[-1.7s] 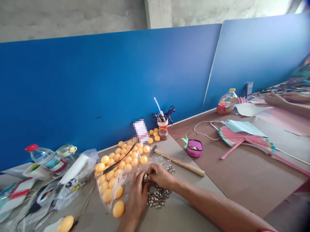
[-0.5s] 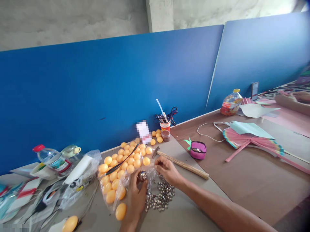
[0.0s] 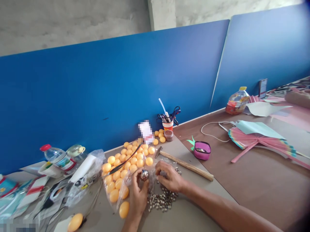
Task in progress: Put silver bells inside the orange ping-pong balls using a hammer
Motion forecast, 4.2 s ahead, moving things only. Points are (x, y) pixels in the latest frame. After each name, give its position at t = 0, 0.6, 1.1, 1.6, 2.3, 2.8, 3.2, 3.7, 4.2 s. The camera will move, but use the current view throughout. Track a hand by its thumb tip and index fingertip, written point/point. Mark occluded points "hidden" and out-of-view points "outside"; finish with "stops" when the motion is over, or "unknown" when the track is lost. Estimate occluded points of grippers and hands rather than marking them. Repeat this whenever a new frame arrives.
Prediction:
silver-studded ball: (144, 175) (135, 173) (132, 174) (131, 175) (131, 176) (130, 177) stops
left hand: (147, 178)/(142, 171) (138, 173)/(135, 168) (127, 171)/(135, 172) (127, 171)/(135, 173) (123, 173)/(134, 173) (128, 171)/(132, 178) (128, 171)/(132, 172) (130, 171)/(131, 173) (129, 171)/(130, 174)
right hand: (158, 177)/(159, 178) (160, 186)/(156, 185) (160, 185)/(157, 186) (159, 184)/(158, 187) (159, 183)/(158, 186) stops

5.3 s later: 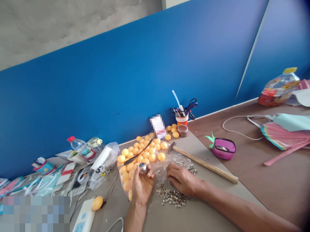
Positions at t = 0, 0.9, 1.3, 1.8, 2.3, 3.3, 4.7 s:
wooden-handled hammer: (202, 164) (202, 164) (202, 164) (202, 164) (202, 163) (186, 173) (183, 177)
right hand: (170, 177)/(169, 182) (167, 184)/(168, 190) (171, 177)/(168, 180) (177, 161)/(173, 160) (183, 156)/(183, 153) (172, 171)/(168, 172) (170, 170)/(170, 174)

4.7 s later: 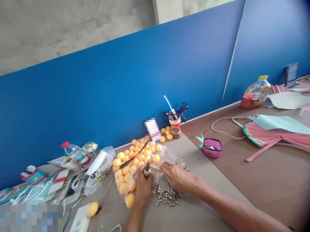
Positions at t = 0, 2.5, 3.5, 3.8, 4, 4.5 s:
silver-studded ball: (146, 172) (145, 172) (141, 171) (139, 171) (140, 169) (138, 174)
wooden-handled hammer: (176, 176) (178, 175) (193, 159) (196, 161) (197, 161) (197, 164)
left hand: (153, 174)/(149, 166) (154, 171)/(148, 167) (137, 165)/(144, 166) (133, 166)/(142, 166) (139, 168)/(141, 164) (134, 169)/(146, 174)
right hand: (164, 171)/(164, 174) (165, 168)/(166, 176) (176, 150)/(175, 151) (179, 152)/(179, 152) (179, 154)/(179, 154) (172, 153)/(169, 153)

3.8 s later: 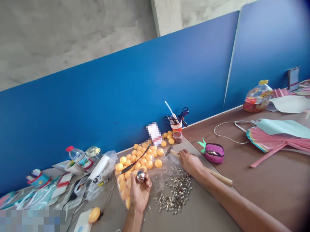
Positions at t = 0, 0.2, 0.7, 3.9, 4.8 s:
left hand: (135, 171)/(144, 171) (141, 173)/(143, 169) (136, 174)/(148, 179) (177, 204)/(174, 194) (157, 186)/(160, 187)
right hand: (181, 157)/(181, 157) (181, 159)/(181, 159) (174, 158)/(171, 158) (167, 181)/(168, 187) (171, 162)/(169, 166)

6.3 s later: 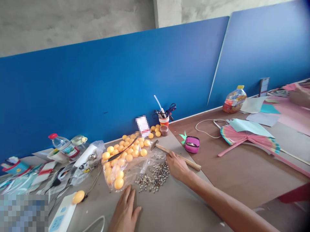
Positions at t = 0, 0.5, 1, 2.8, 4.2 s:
left hand: (136, 205)/(135, 190) (146, 191)/(140, 173) (150, 175)/(141, 161) (154, 168)/(152, 158) (145, 162)/(148, 155)
right hand: (167, 161)/(166, 161) (158, 162)/(156, 151) (152, 162)/(151, 147) (153, 162)/(148, 154) (152, 163)/(150, 149)

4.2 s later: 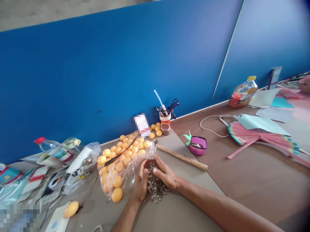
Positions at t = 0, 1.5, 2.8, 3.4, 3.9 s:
left hand: (145, 168)/(148, 159) (142, 167)/(141, 158) (142, 169)/(148, 166) (141, 170)/(147, 163) (141, 168)/(145, 160)
right hand: (154, 169)/(151, 152) (158, 160)/(158, 146) (156, 165)/(150, 164) (155, 167)/(153, 171) (157, 161)/(153, 162)

